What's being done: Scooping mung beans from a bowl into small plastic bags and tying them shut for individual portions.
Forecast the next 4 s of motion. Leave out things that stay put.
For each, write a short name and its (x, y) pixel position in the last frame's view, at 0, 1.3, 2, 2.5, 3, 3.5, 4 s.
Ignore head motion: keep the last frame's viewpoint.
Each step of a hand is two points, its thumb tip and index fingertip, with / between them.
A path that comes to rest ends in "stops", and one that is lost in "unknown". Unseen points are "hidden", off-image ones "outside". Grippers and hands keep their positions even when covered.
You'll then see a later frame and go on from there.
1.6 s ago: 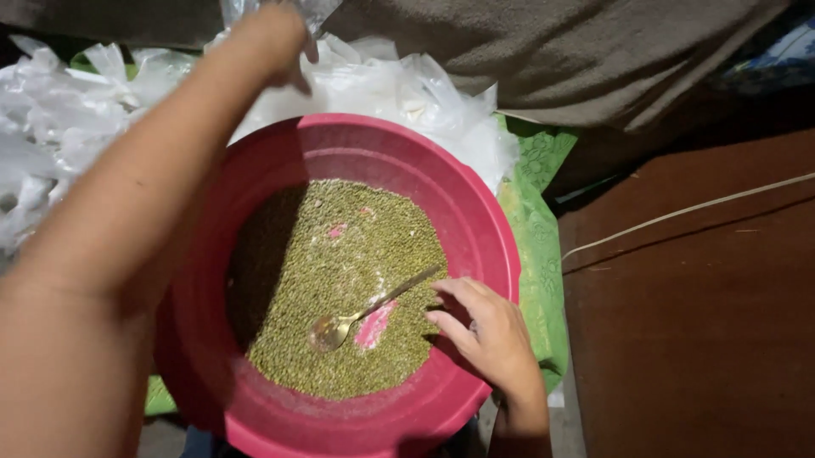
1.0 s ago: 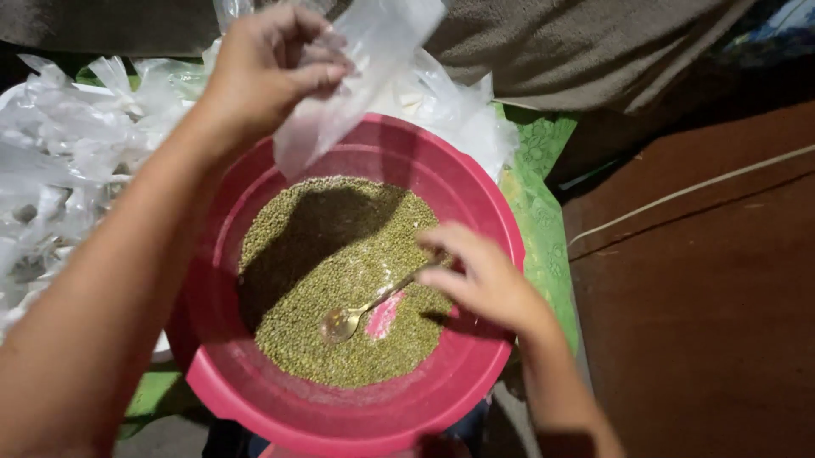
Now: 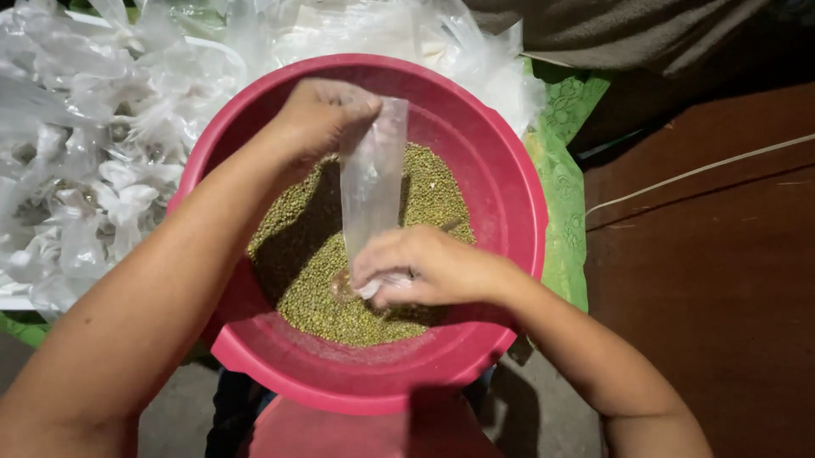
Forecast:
gold metal spoon: (344, 288) (440, 249) (521, 117) (523, 104) (515, 106) stops
small clear plastic bag: (373, 184) (341, 174) (378, 125) (375, 129) (375, 132) (376, 129) (358, 138)
left hand: (375, 104)/(377, 111) (352, 176)/(338, 170) (393, 142)/(384, 82) (384, 134)/(401, 70) (383, 131)/(403, 82) (389, 152)/(400, 84) (389, 124)/(391, 125)
right hand: (374, 302)/(354, 283) (472, 248)/(457, 249) (571, 128)/(551, 116) (573, 113)/(552, 101) (560, 111)/(536, 101) (565, 112)/(541, 99) (566, 117)/(541, 101)

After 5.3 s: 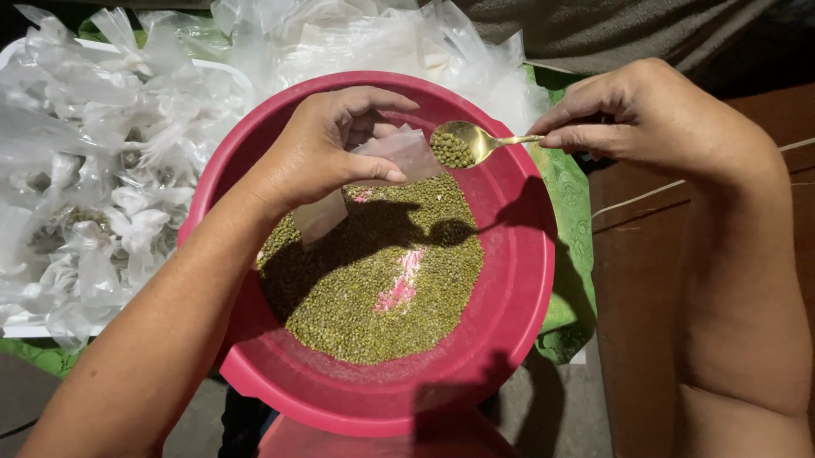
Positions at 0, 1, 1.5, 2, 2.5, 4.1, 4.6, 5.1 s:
gold metal spoon: (507, 140) (510, 86) (380, 295) (507, 78) (430, 219) (389, 247) stops
small clear plastic bag: (379, 163) (367, 138) (363, 134) (367, 128) (351, 111) (459, 88) (445, 89) (460, 118)
left hand: (404, 184)/(414, 110) (396, 154)/(383, 63) (395, 143)/(377, 59) (399, 147)/(381, 56) (389, 120)/(355, 22) (429, 141)/(425, 156) (391, 156)/(396, 137) (430, 147)/(402, 173)
right hand: (549, 146)/(530, 136) (562, 116)/(554, 115) (399, 280)/(402, 281) (555, 97)/(548, 77) (469, 216)/(457, 210) outside (378, 96)/(375, 91) (567, 35)/(533, 79)

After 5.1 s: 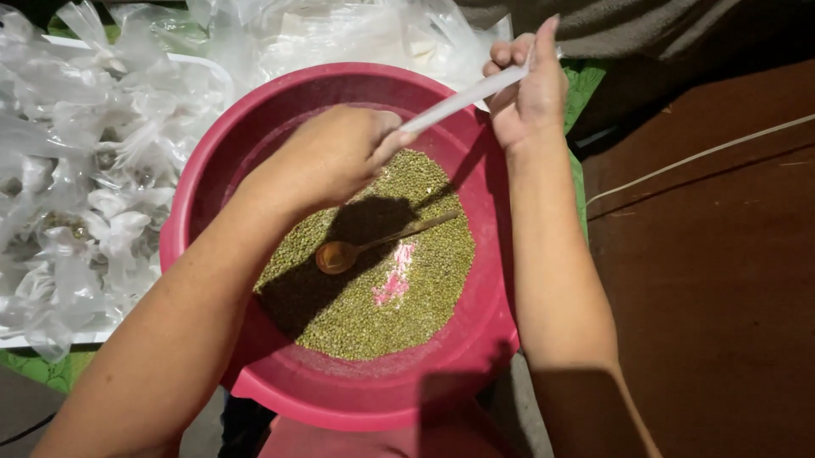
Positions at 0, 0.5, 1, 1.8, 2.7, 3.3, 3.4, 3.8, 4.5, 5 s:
small clear plastic bag: (446, 107) (335, 94) (372, 110) (352, 89) (380, 103) (346, 52) (218, 26) hidden hidden hidden
left hand: (416, 138)/(388, 166) (343, 24)/(336, 31) (391, 100)/(381, 89) (356, 86)/(360, 71) (381, 80)/(383, 94) (294, 68)/(306, 65) (185, 49)/(200, 53) (180, 9)/(172, 10) outside/(321, 1) (349, 74)/(314, 75)
right hand: (553, 17)/(520, 64) (356, 134)/(353, 133) (402, 73)/(401, 71) (362, 105)/(363, 89) (383, 90)/(379, 77) (410, 73)/(407, 49) (427, 79)/(431, 48) (419, 112)/(429, 107) (417, 98)/(431, 93) (471, 34)/(487, 16)

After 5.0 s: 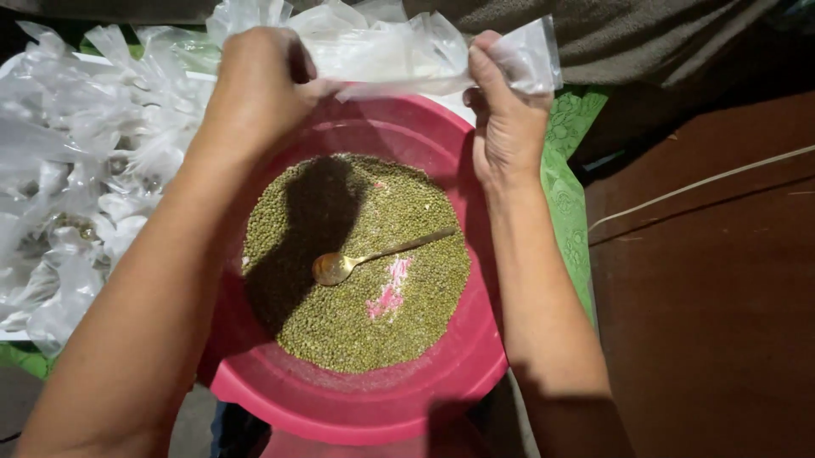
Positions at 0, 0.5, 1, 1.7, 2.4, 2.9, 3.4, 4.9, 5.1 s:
gold metal spoon: (378, 254) (378, 254) (378, 254) (361, 245) (371, 213) (342, 242) (380, 190) (442, 68) (470, 20)
small clear plastic bag: (427, 84) (327, 149) (322, 123) (333, 133) (322, 132) (320, 138) (328, 131) (346, 138) (334, 128)
left hand: (353, 93)/(321, 93) (338, 68)/(360, 94) (305, 47)/(317, 52) (314, 77)/(307, 61) (336, 74)/(325, 75) (354, 91)/(311, 68) (346, 103)/(349, 65) (392, 122)/(367, 19) (379, 96)/outside
right hand: (469, 59)/(484, 43) (340, 222)/(326, 219) (355, 150)/(346, 142) (380, 234)/(378, 244) (406, 198)/(381, 203) (377, 234)/(363, 232) (434, 187)/(426, 184) (520, 55)/(510, 49) (553, 32)/(550, 40)

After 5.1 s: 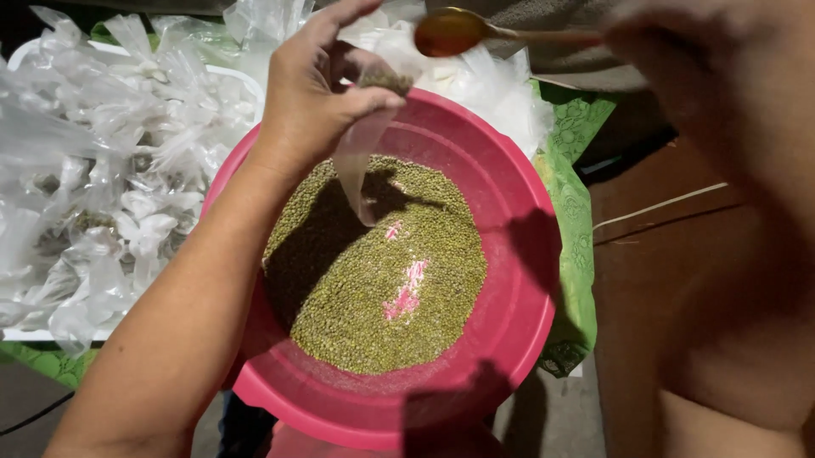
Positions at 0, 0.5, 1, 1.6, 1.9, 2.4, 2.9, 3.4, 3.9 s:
gold metal spoon: (520, 36) (386, 280) (537, 93) (509, 48) (507, 113) (401, 284) (554, 74) (519, 47) (565, 15)
small clear plastic bag: (363, 134) (357, 139) (370, 137) (369, 125) (362, 116) (372, 108) (363, 113) stops
left hand: (409, 103)/(376, 3) (407, 106)/(385, 12) (419, 118)/(397, 13) (414, 101)/outside (406, 87)/outside (408, 80)/outside (403, 74)/outside (397, 69)/outside (390, 68)/outside
right hand: (597, 50)/(593, 58) (413, 265)/(415, 272) (607, 110)/(598, 98) (586, 50)/(592, 40) (570, 125)/(566, 111) (432, 270)/(425, 270) (632, 94)/(627, 82) (613, 43)/(610, 37) (646, 62)/(643, 57)

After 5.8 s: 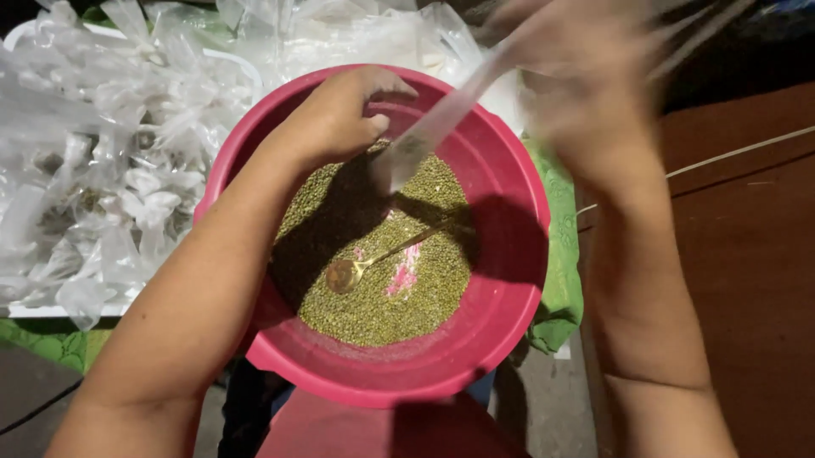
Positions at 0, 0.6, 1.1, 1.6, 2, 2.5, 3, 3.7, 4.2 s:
small clear plastic bag: (439, 117) (440, 163) (460, 83) (482, 79) (445, 90) (464, 103) (407, 110) (382, 94) (402, 90)
left hand: (382, 124)/(415, 100) (416, 93)/(427, 97) (459, 120)/(464, 134) (438, 125)/(444, 143) (423, 146)/(421, 139) (421, 132)/(403, 147) (414, 69)/(406, 84) (389, 78)/(390, 77) (393, 95)/(402, 75)
right hand: (514, 73)/(534, 73) (477, 105)/(487, 77) (491, 29)/(483, 36) unknown

